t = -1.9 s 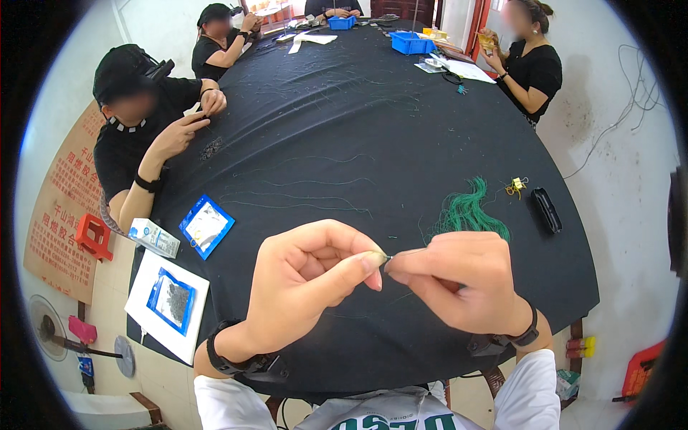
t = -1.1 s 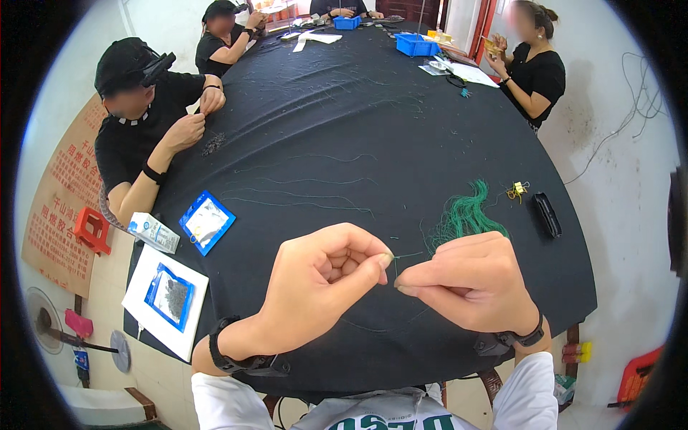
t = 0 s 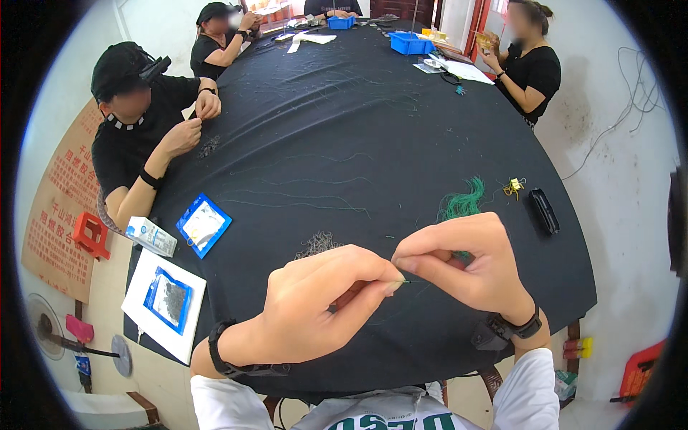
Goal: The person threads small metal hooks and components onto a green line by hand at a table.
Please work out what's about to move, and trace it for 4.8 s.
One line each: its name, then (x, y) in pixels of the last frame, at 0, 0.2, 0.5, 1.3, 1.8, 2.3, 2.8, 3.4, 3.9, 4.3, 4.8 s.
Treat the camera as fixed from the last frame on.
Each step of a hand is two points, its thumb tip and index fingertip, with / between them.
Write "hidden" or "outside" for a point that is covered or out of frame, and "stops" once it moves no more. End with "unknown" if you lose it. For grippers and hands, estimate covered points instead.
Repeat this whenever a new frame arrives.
green line tied to a small hook: (411, 281) (401, 276) (397, 269) (402, 279) (412, 282) (401, 284) (406, 263) (409, 243) (388, 236) (389, 242) (386, 246)
left hand: (384, 281)/(390, 275) (380, 275)/(387, 267) (370, 264)/(377, 257) (380, 281)/(386, 271) (382, 283)/(394, 278) (384, 285)/(396, 284) (369, 262)/(378, 254) (379, 261)/(388, 242) (358, 237)/(376, 215) (383, 262)/(381, 249) (372, 248)/(372, 243)
right hand: (412, 259)/(404, 251) (404, 280)/(393, 274) (407, 294)/(398, 287) (405, 288)/(397, 281) (427, 281)/(431, 270) (408, 287)/(399, 279) (404, 236)/(395, 232) (419, 241)/(411, 238) (414, 247)/(404, 245) (400, 255)/(394, 253) (397, 246)/(391, 243)

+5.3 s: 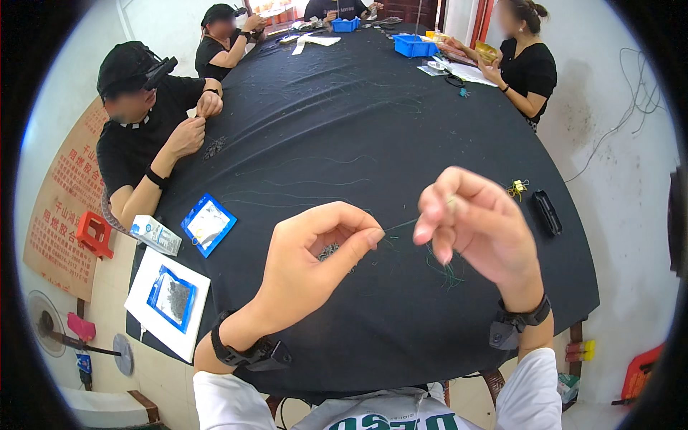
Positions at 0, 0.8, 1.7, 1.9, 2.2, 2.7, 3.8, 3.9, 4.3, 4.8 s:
green line tied to a small hook: (400, 226) (462, 176) (399, 246) (405, 255) (406, 257) (404, 261) (397, 260) stops
left hand: (373, 235)/(374, 232) (358, 224)/(362, 218) (374, 247)/(383, 240) (380, 254)/(389, 247) (381, 256)/(389, 246) (384, 259)/(389, 252) (376, 260)/(381, 256) stops
right hand: (466, 191)/(443, 202) (607, 133)/(598, 115) (434, 227)/(422, 210) (418, 262)/(412, 257) (420, 258)/(417, 260) (420, 261)/(416, 264) (407, 260)/(395, 264) (413, 260)/(398, 263) (412, 262)/(395, 255) (415, 262)/(398, 255)

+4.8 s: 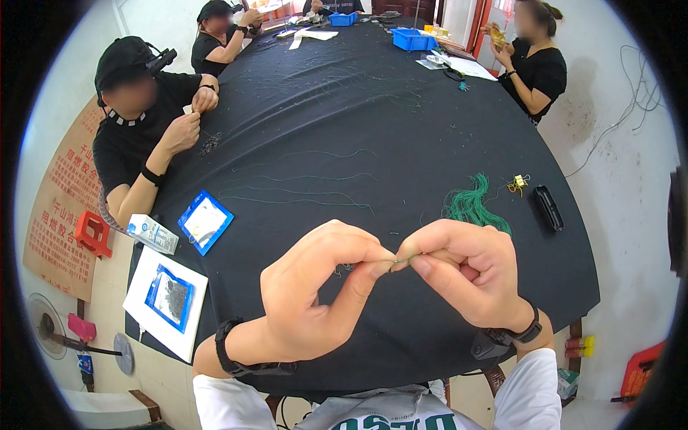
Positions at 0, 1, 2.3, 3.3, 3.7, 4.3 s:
green line tied to a small hook: (397, 261) (393, 257) (393, 258) (394, 261) (397, 220) (319, 145)
left hand: (378, 261)/(379, 254) (372, 257)/(372, 250) (374, 251)/(376, 247) (380, 258)/(379, 249) (356, 207)/(359, 199) (248, 151)/(248, 152)
right hand: (419, 261)/(400, 253) (416, 268)/(409, 252) (412, 265)/(402, 266) (419, 264)/(406, 255) (424, 235)/(419, 236) (397, 140)/(399, 141)

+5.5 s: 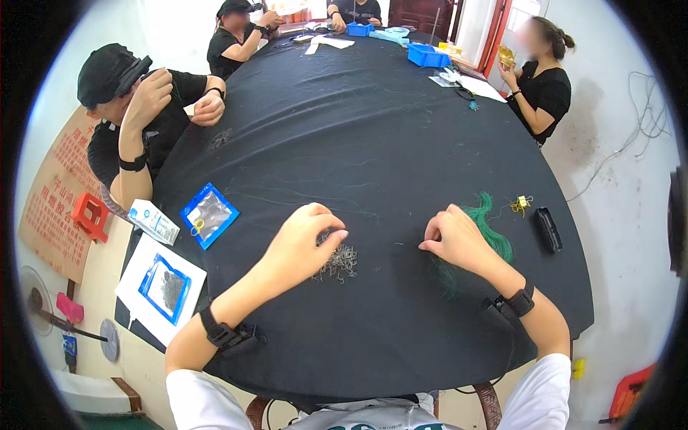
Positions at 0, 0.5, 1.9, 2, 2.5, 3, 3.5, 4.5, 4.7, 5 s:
green line strand: hidden hidden hidden hidden (393, 251) (415, 275) (406, 267) (384, 309) (379, 317) (378, 316)
left hand: (341, 233)/(340, 226) (362, 261)/(365, 244) (347, 242)/(347, 238) (345, 238)/(346, 233) (390, 279)/(400, 249) (382, 310)/(384, 314) (327, 250)/(326, 241) (344, 276)/(342, 270) (341, 271)/(339, 264) (337, 278)/(336, 270)
right hand: (424, 246)/(434, 240) (397, 259)/(401, 254) (402, 248)/(403, 244) (406, 244)/(405, 239) (399, 248)/(395, 241) (497, 184)/(486, 189) (411, 253)/(411, 253) unknown

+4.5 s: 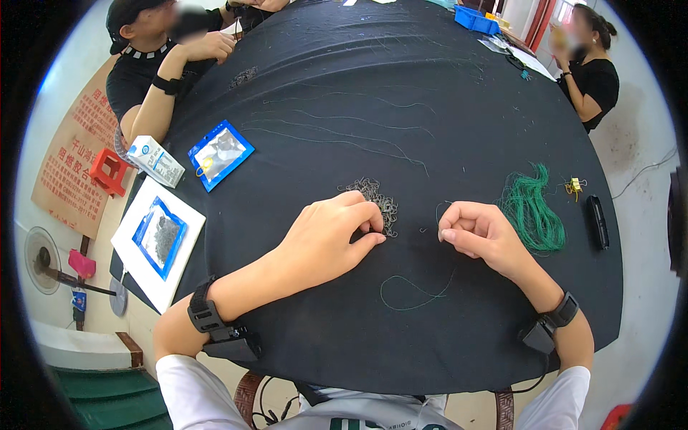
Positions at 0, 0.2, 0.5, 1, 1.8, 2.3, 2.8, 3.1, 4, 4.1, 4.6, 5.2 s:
green line strand: (422, 284) (415, 294) (414, 292) (414, 293) (412, 308) (419, 308) (419, 308) (418, 307) (420, 304) (423, 304) (428, 318) (428, 316)
small metal hook: hidden hidden hidden (374, 241) (420, 271) (424, 262) (420, 266) (418, 264) (415, 265) (415, 264) (417, 273) (418, 270)
left hand: (377, 236)/(375, 228) (374, 228)/(372, 220) (368, 237)/(368, 227) (370, 240)/(368, 236) (415, 266)/(415, 266) (408, 266)/(417, 252) (408, 272)/(413, 260) (406, 269)/(410, 259) (405, 268)/(409, 260) (403, 267)/(408, 258) (406, 273)/(411, 263) (406, 273)/(411, 262)

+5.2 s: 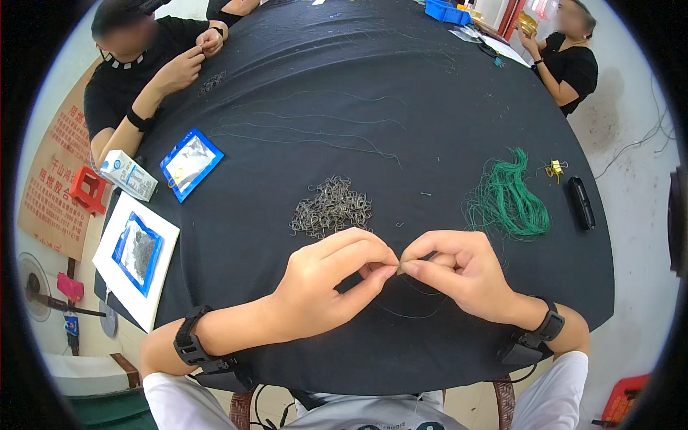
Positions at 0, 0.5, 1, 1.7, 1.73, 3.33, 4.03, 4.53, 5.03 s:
green line strand: (413, 314) (412, 313) (412, 308) (405, 284) (404, 285) (398, 310) (399, 310) (416, 277) (410, 271)
small metal hook: (398, 268) (399, 268) (394, 264) (386, 247) (385, 248) (400, 271) stops
left hand: (386, 271)/(390, 259) (386, 273)/(390, 261) (381, 267)/(385, 257) (371, 251)/(373, 245) (371, 250)/(373, 244) (387, 263)/(393, 271) (391, 266)/(397, 269) (384, 277)/(391, 267) (384, 276)/(392, 265)
right hand: (411, 266)/(404, 268) (410, 268)/(404, 267) (412, 263)/(408, 262) (452, 246)/(448, 225) (455, 255)/(453, 233) (429, 290)/(426, 273) (430, 285)/(425, 265) (431, 269)/(417, 250) (425, 277)/(433, 264)

